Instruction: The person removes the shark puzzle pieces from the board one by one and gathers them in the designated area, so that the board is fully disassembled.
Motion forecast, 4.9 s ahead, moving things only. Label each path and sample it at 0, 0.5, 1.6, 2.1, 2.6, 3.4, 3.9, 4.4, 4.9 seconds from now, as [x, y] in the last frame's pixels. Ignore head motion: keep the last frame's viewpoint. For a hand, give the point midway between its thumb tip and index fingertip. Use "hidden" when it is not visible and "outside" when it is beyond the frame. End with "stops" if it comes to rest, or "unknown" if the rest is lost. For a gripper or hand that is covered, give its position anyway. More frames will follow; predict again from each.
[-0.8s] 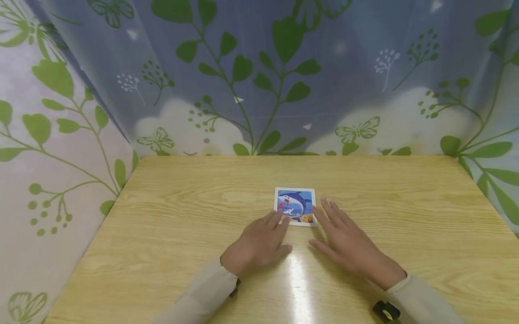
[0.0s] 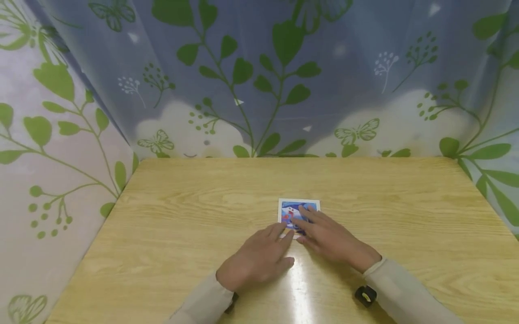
blue and white shark snout puzzle piece: [289, 206] [289, 206] [289, 206] [289, 206] [292, 208] [289, 207] [288, 205] [250, 203] [239, 206]
left hand: [292, 238] [283, 207] [282, 212] [283, 213] [284, 211] [284, 204] [281, 199] [247, 197] [236, 201]

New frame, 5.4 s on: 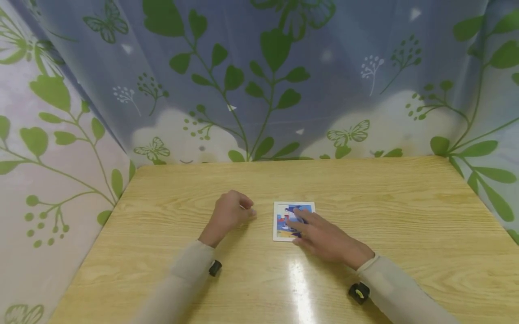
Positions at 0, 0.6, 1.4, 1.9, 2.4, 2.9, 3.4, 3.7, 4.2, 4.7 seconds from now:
red and blue puzzle piece: [282, 221] [282, 221] [283, 220] [283, 219] [254, 218] [232, 221] stops
left hand: [255, 207] [279, 218] [279, 217] [278, 210] [250, 209] [229, 214] [229, 214] [243, 214] [279, 227] [280, 228]

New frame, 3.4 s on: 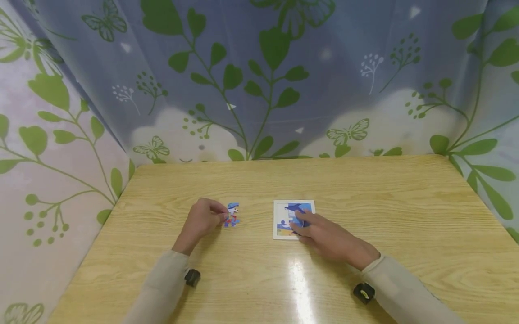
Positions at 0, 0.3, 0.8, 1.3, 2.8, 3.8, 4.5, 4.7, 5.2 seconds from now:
yellow and blue corner puzzle piece: [283, 229] [283, 229] [283, 229] [284, 229] [236, 229] [230, 231] stops
left hand: [229, 213] [243, 213] [279, 226] [280, 227] [235, 223] [227, 228] [249, 214] [268, 209] [287, 208]

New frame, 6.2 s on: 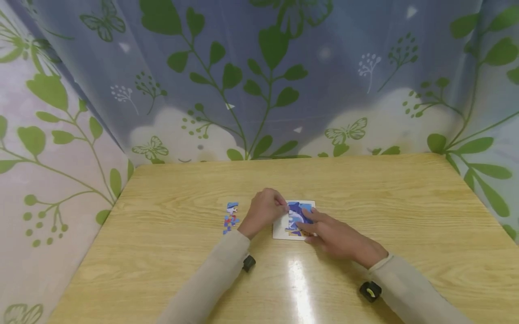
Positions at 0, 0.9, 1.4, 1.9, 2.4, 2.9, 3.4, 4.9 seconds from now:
dark blue shark back puzzle piece: [294, 207] [253, 205] [249, 206] stops
white and light blue shark belly puzzle piece: [294, 219] [294, 219] [294, 219] [294, 219] [294, 219] [299, 219] [299, 219] [249, 219]
left hand: [286, 206] [248, 204] [242, 206] [249, 205] [286, 210] [293, 213] [294, 212] [247, 210]

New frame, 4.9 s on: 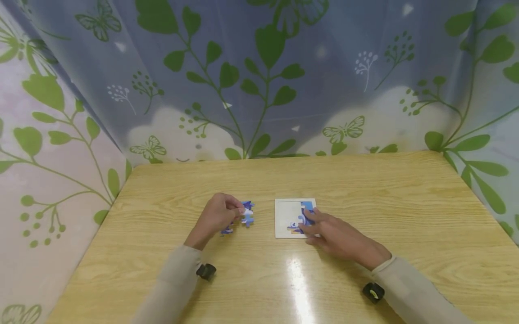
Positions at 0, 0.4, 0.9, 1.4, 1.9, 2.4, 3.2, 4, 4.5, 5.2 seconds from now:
blue and yellow shark tail puzzle piece: [294, 229] [294, 229] [294, 229] [294, 229] [294, 229] [297, 228] [296, 227] [260, 225] [245, 234] [246, 235]
left hand: [245, 209] [242, 212] [243, 212] [274, 217] [292, 224] [292, 225] [290, 221] [256, 219] [241, 227] [243, 226]

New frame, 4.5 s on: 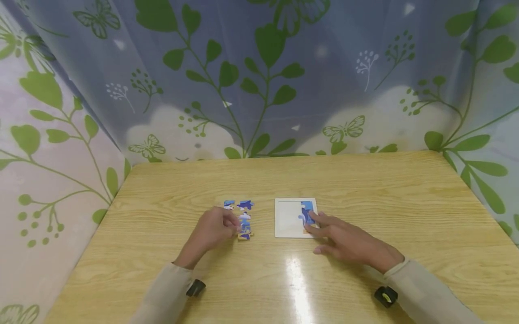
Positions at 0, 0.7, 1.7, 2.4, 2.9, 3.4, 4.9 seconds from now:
light blue corner puzzle piece: [307, 205] [307, 205] [307, 205] [308, 206] [307, 204] [308, 203] [264, 205]
left hand: [240, 226] [243, 226] [299, 208] [300, 207] [301, 206] [299, 204] [258, 204]

